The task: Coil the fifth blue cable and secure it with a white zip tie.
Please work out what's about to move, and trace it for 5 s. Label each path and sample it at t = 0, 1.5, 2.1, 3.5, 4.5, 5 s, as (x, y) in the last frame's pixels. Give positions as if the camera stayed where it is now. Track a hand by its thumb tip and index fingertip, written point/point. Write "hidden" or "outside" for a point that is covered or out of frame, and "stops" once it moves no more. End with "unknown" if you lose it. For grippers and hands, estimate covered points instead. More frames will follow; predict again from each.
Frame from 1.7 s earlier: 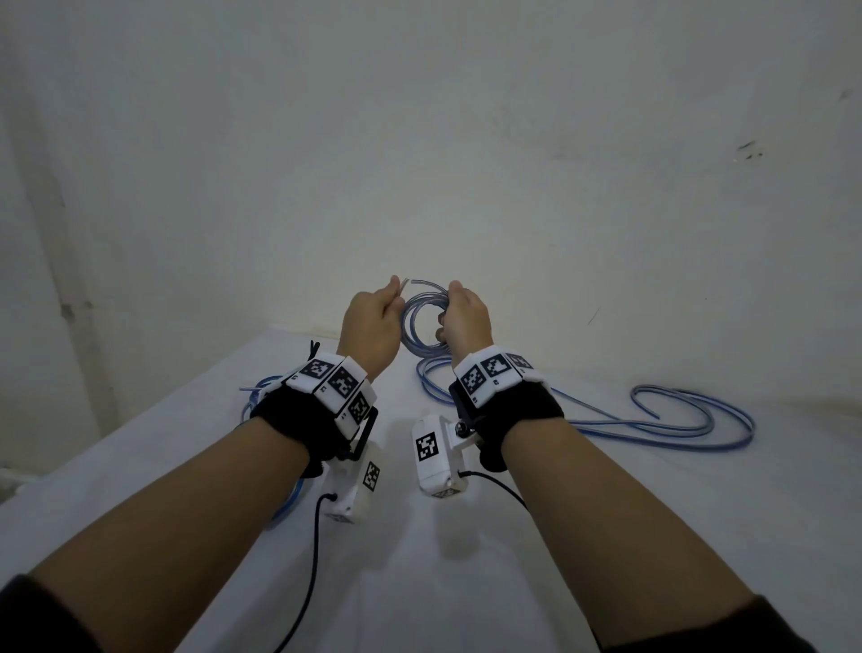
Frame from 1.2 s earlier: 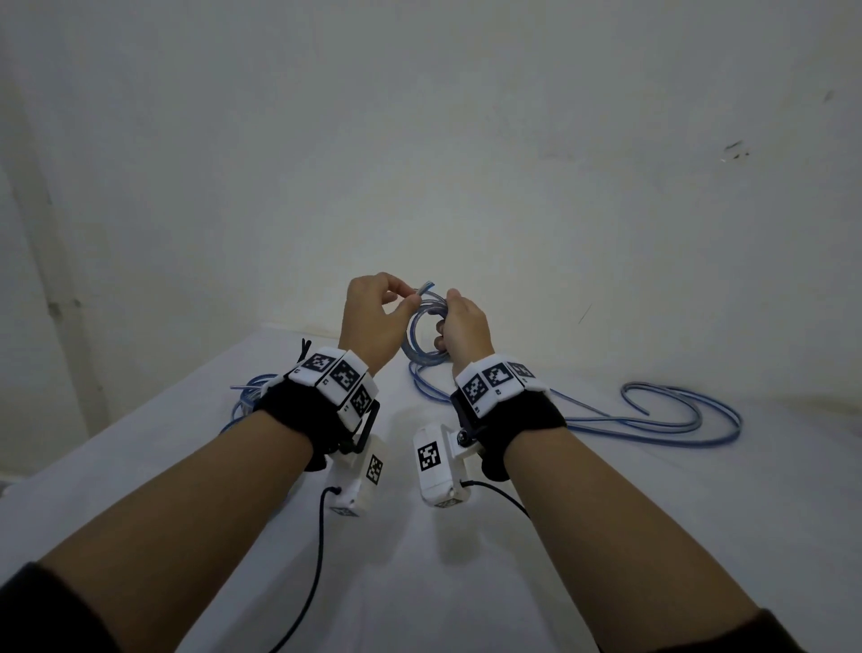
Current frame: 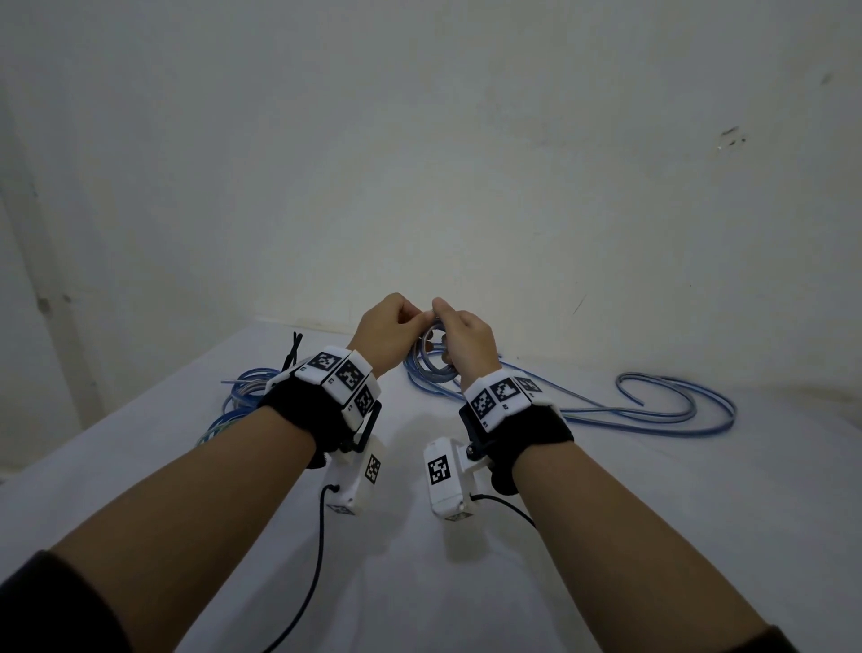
small blue cable coil: (428, 353) (417, 348) (415, 351) outside outside (838, 479)
left hand: (435, 306)/(421, 320) (407, 309)/(405, 317) (410, 307)/(403, 319) outside outside (841, 441)/(833, 439)
right hand: (436, 298)/(430, 325) (432, 317)/(421, 326) (418, 307)/(413, 319) outside outside outside

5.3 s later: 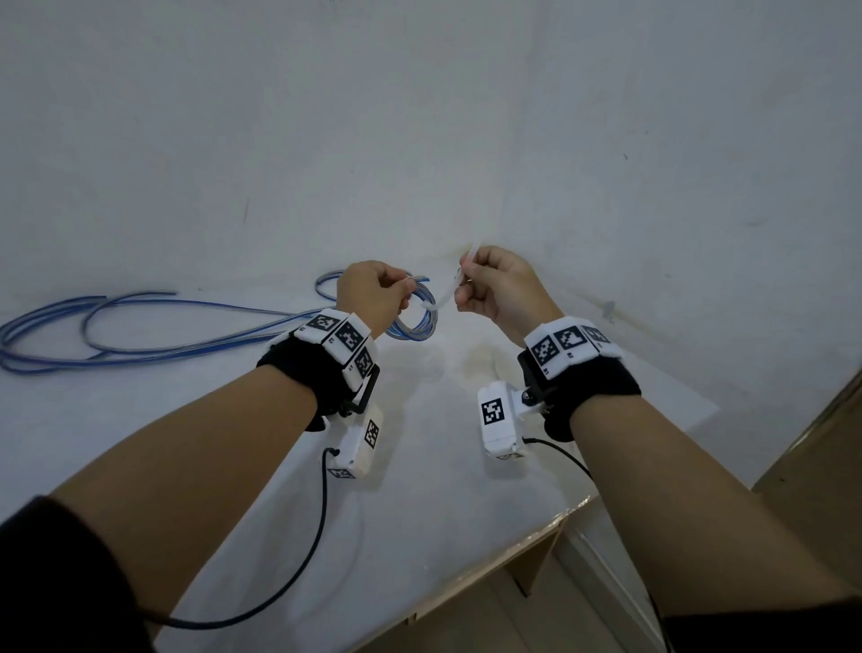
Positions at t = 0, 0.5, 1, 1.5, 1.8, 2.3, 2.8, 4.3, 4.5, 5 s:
small blue cable coil: (414, 312) (405, 309) (387, 313) (376, 309) (381, 308) (387, 309) (388, 310) (178, 330) (166, 339) (156, 331)
white zip tie: (454, 285) (431, 265) (415, 266) (390, 275) (396, 277) (404, 282) (405, 284) (183, 288) (165, 296) (164, 275)
left hand: (409, 279)/(410, 281) (400, 274)/(397, 278) (383, 284)/(380, 285) (383, 277)/(381, 266) (388, 278)/(388, 265) (390, 277)/(390, 265) (390, 283)/(394, 271) (173, 294)/(172, 279) (153, 297)/(160, 280) (137, 288)/(147, 275)
right hand: (463, 265)/(463, 267) (421, 276)/(423, 275) (407, 280)/(408, 276) (399, 262)/(400, 267) (405, 270)/(407, 280) (414, 287)/(416, 293) (413, 287)/(419, 295) (175, 255)/(170, 276) (162, 260)/(165, 272) (147, 248)/(157, 254)

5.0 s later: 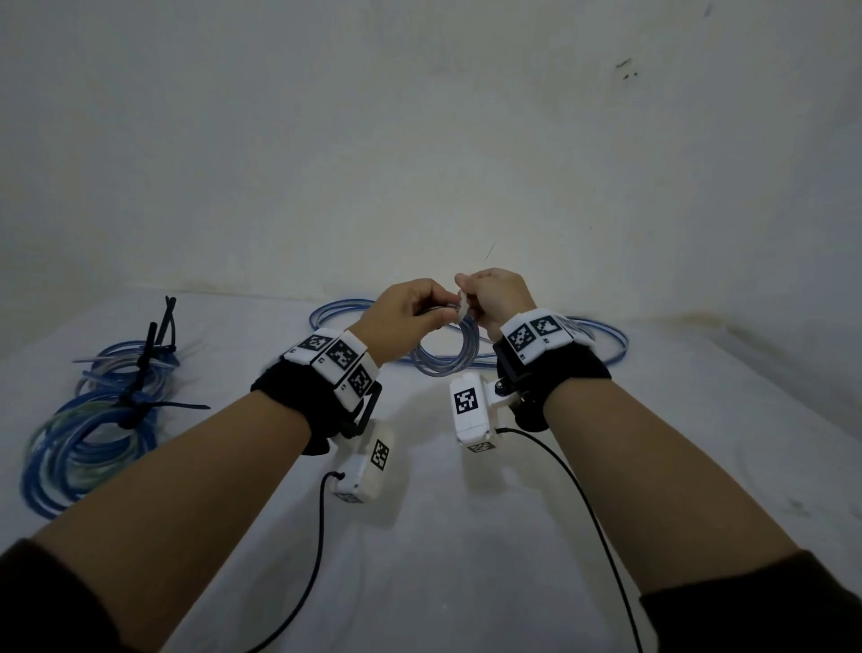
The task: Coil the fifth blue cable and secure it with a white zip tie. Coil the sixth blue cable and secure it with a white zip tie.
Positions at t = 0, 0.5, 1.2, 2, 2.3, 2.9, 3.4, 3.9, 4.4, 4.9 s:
small blue cable coil: (444, 346) (409, 330) (351, 332) (237, 252) (228, 270) (226, 359) stops
white zip tie: (463, 304) (416, 288) (363, 286) (262, 207) (264, 231) (246, 327) (246, 327) (246, 327) (246, 327) hidden
long blue cable: (337, 308) (337, 308) (337, 308) (337, 308) (337, 308) (337, 308) (337, 308) (422, 307) (433, 325) (428, 231)
left hand: (452, 313)/(460, 304) (416, 288)/(412, 293) (356, 295)/(352, 296) (214, 214)/(214, 194) (215, 250)/(207, 246) (215, 244)/(217, 253) (389, 265)/(383, 274) (395, 317)/(399, 306) (415, 321)/(414, 319) (360, 288)/(368, 295)
right hand: (452, 281)/(462, 288) (410, 278)/(410, 289) (361, 278)/(362, 278) (259, 237)/(259, 235) (254, 260)/(252, 259) (257, 340)/(268, 347) (421, 376)/(421, 369) (450, 320)/(442, 322) (439, 343)/(438, 337) (473, 244)/(463, 252)

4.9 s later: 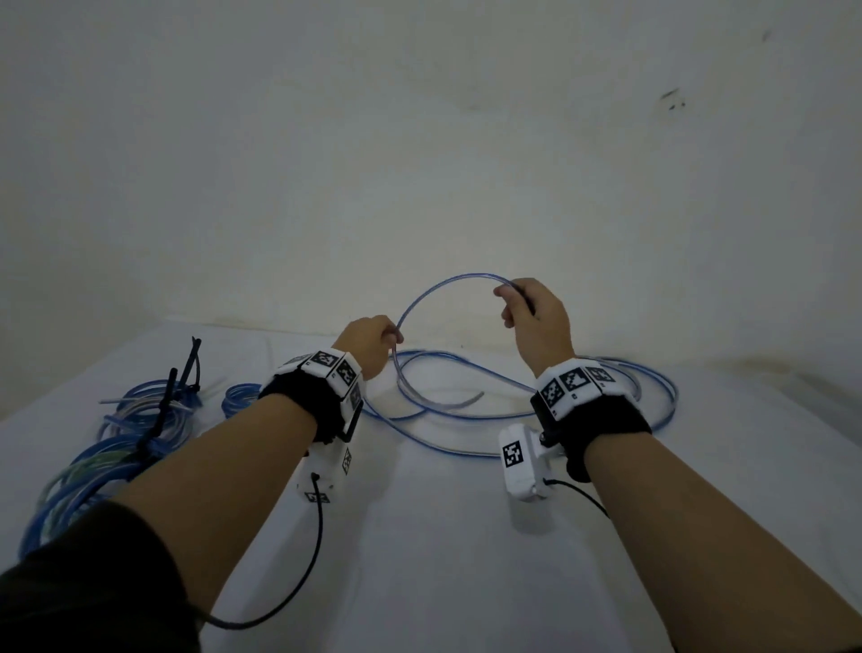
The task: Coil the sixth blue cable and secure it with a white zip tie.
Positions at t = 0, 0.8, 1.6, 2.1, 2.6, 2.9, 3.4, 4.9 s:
long blue cable: (458, 277) (330, 241) (251, 292) (308, 317) (282, 318) (268, 323) (186, 324) hidden
left hand: (385, 331)/(394, 337) (390, 269)/(384, 260) (379, 326)/(374, 348) (379, 323)/(370, 358) (364, 329)/(344, 338) (357, 328)/(337, 339) (326, 314)/(318, 323) (309, 280)/(323, 294)
right hand: (507, 287)/(497, 296) (480, 276)/(470, 268) (481, 290)/(471, 286) (506, 306)/(497, 302) (503, 313)/(499, 311) (498, 316)/(493, 314) (475, 322)/(471, 322) (466, 309)/(468, 310)

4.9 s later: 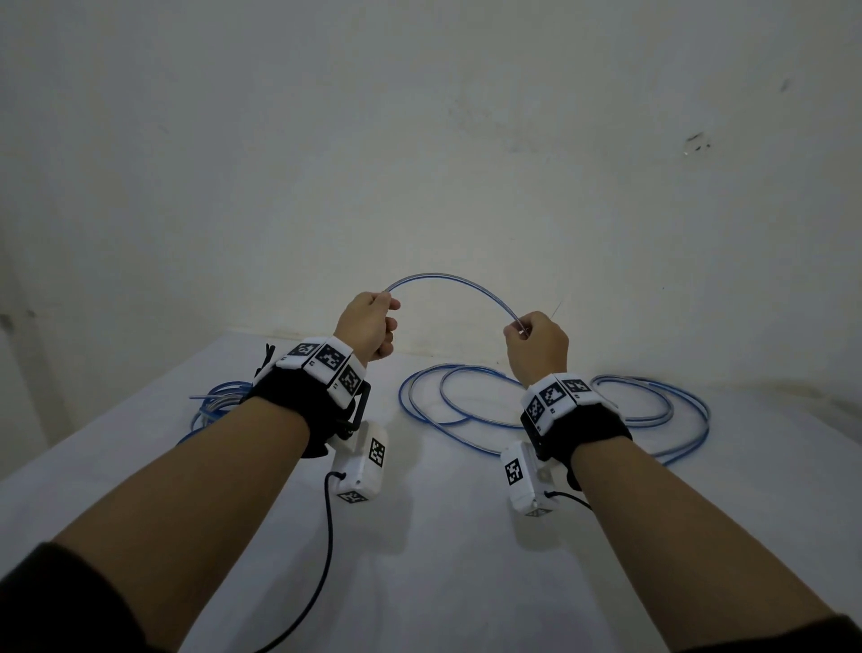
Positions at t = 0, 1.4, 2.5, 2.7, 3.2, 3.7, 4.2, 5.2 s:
long blue cable: (451, 277) (451, 248) (424, 317) (422, 315) (392, 288) (437, 333) (426, 302) (465, 355)
left hand: (383, 296)/(396, 308) (400, 279)/(407, 302) (409, 294)/(416, 335) (409, 281)/(410, 307) (360, 244)/(377, 250) (434, 311)/(439, 346) (403, 263)/(420, 276) (454, 308)/(463, 339)
right hand: (515, 325)/(516, 327) (507, 319)/(507, 322) (435, 312)/(433, 313) (446, 318)/(434, 322) (444, 360)/(431, 359) (452, 312)/(457, 317) (506, 384)/(495, 390) (520, 358)/(505, 343)

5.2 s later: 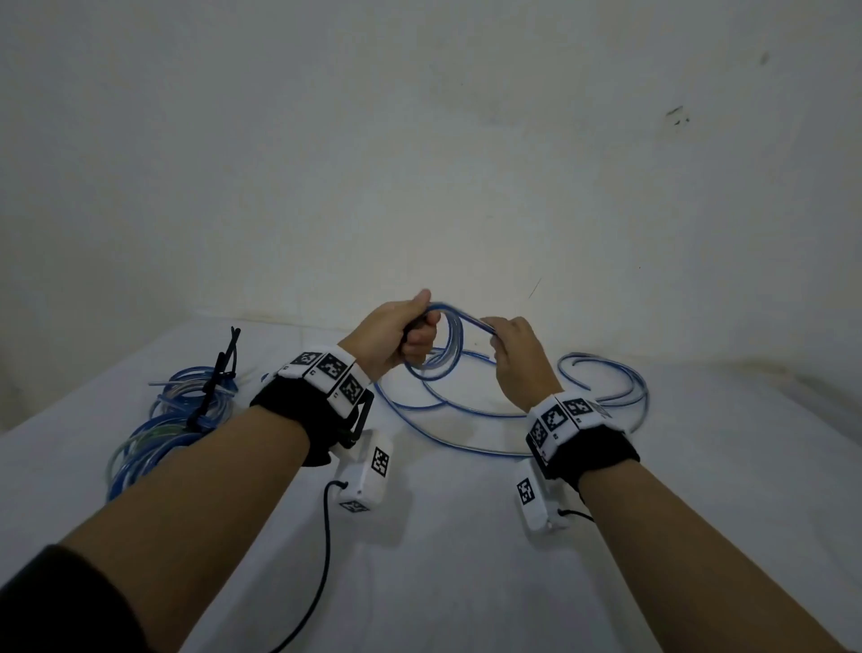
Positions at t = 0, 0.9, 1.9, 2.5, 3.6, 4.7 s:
long blue cable: (438, 337) (431, 321) (445, 356) (447, 342) (453, 331) (501, 360)
left hand: (426, 287)/(434, 320) (426, 292)/(430, 303) (457, 316)/(447, 349) (435, 296)/(431, 323) (450, 303)/(454, 314) (505, 335)/(501, 366)
right hand: (495, 339)/(480, 324) (451, 357)/(434, 359) (477, 336)/(468, 313) (491, 332)/(475, 322) (456, 357)/(446, 346) (518, 321)/(529, 332)

